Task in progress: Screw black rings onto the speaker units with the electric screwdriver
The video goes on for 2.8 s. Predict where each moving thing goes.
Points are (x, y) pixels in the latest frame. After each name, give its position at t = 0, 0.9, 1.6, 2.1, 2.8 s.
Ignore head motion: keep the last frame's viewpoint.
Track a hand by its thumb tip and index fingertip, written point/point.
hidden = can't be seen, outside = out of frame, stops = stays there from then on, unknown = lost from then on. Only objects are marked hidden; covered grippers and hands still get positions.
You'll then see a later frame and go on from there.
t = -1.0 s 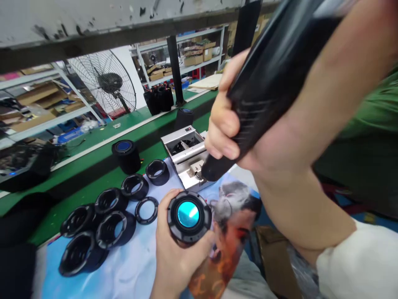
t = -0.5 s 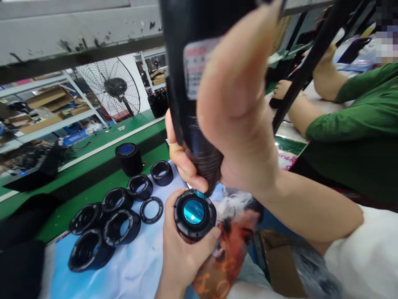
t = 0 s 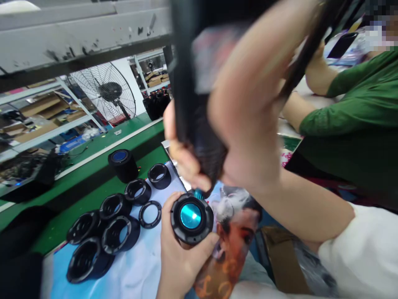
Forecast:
black electric screwdriver: (205, 91) (265, 93) hidden hidden (227, 112)

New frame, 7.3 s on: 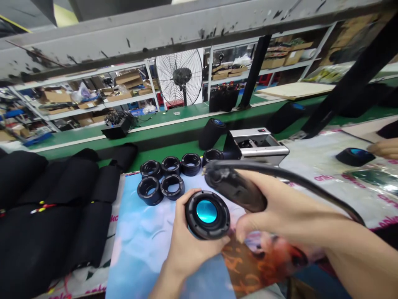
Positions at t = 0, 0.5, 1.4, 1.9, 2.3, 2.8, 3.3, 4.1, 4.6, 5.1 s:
black electric screwdriver: (236, 188) (236, 183) (226, 205) (216, 209) (254, 183) (348, 113) (397, 103) outside outside outside
black speaker with blue cone: (207, 216) (206, 214) (204, 215) (204, 224) (207, 221) (248, 203) (251, 201) (249, 200) stops
black plastic ring: (208, 214) (209, 203) (204, 214) (203, 222) (207, 220) (247, 203) (250, 201) (248, 200) stops
left hand: (229, 238)/(195, 194) (225, 243)/(199, 191) (228, 246)/(197, 194) (229, 245)/(198, 196) (227, 232)/(193, 196) (275, 230)/(229, 180) (277, 216)/(236, 179) (268, 211)/(238, 178) (261, 215)/(236, 178) (262, 212)/(235, 179)
right hand: (226, 233)/(218, 193) (216, 225)/(208, 182) (211, 238)/(203, 199) (216, 239)/(200, 200) (245, 213)/(232, 178) (374, 103)/(309, 117) outside/(325, 116) unknown

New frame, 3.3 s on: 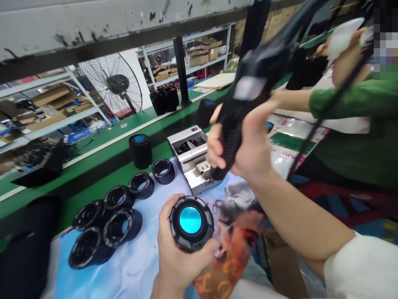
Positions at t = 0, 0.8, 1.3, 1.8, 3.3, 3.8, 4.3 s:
black electric screwdriver: (239, 112) (284, 82) hidden hidden hidden hidden hidden
black speaker with blue cone: (191, 223) (190, 222) (192, 222) (191, 223) (191, 223) (192, 231) (193, 226)
black plastic ring: (191, 222) (190, 221) (192, 221) (191, 222) (191, 222) (192, 230) (193, 225)
left hand: (213, 231)/(176, 199) (207, 227)/(177, 198) (207, 229)/(176, 198) (205, 227)/(176, 198) (205, 229)/(176, 198) (208, 230)/(188, 209) (207, 230)/(183, 205)

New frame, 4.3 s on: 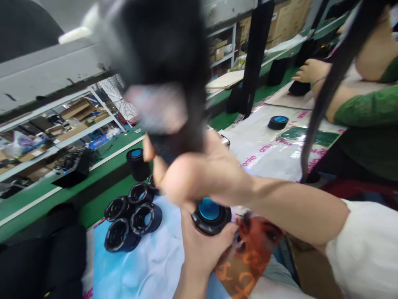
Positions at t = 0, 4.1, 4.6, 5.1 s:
black electric screwdriver: (168, 96) (171, 159) (183, 176) (190, 179)
black speaker with blue cone: hidden (169, 278) (176, 268) (173, 267)
black plastic ring: (177, 171) (177, 171) (177, 171) (179, 180)
left hand: (225, 217)/(200, 196) (172, 279)/(153, 247) (185, 290)/(156, 242) (186, 290)/(155, 242)
right hand: (152, 153)/(151, 153) (143, 167)/(160, 158) (157, 185)/(167, 156) (161, 185)/(171, 165)

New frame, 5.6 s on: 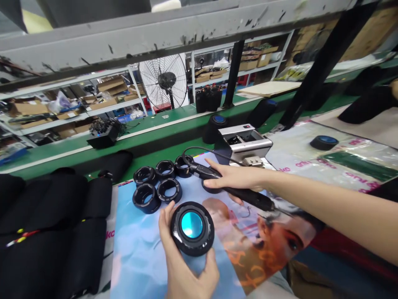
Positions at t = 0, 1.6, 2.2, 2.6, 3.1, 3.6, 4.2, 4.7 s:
black electric screwdriver: (230, 186) (276, 218) (250, 209) (245, 205) (213, 176) (201, 213) (217, 198) (217, 198)
black speaker with blue cone: (192, 228) (191, 229) (194, 224) (197, 229) (198, 224) (201, 234) (201, 218) (202, 222)
black plastic ring: (213, 182) (234, 218) (237, 216) (238, 216) (244, 212) stops
black plastic ring: hidden (215, 176) (215, 176) (215, 176) (212, 180) (202, 226) (201, 217) (202, 221)
left hand: (203, 237)/(164, 207) (206, 229)/(179, 201) (212, 232)/(174, 193) (205, 233)/(180, 199) (208, 235)/(176, 199) (221, 231)/(186, 196) (223, 230)/(175, 193) (237, 251)/(186, 196)
right hand: (202, 184)/(209, 158) (246, 207)/(246, 203) (259, 226)/(238, 203) (247, 216)/(231, 190) (212, 184)/(207, 168) (223, 231)/(195, 224) (218, 232)/(193, 192) (220, 236)/(198, 198)

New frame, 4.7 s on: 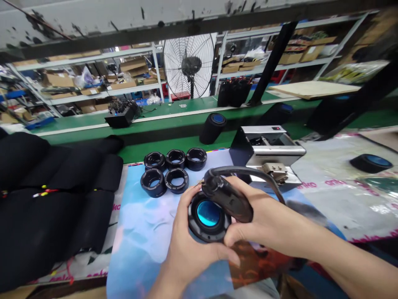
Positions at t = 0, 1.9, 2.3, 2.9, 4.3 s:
black electric screwdriver: (229, 197) hidden hidden outside (389, 120)
black speaker with blue cone: (209, 217) (250, 205) stops
black plastic ring: (209, 216) (250, 205) stops
left hand: (242, 255)/(196, 188) (269, 219)/(238, 181) (268, 216)/(240, 180) stops

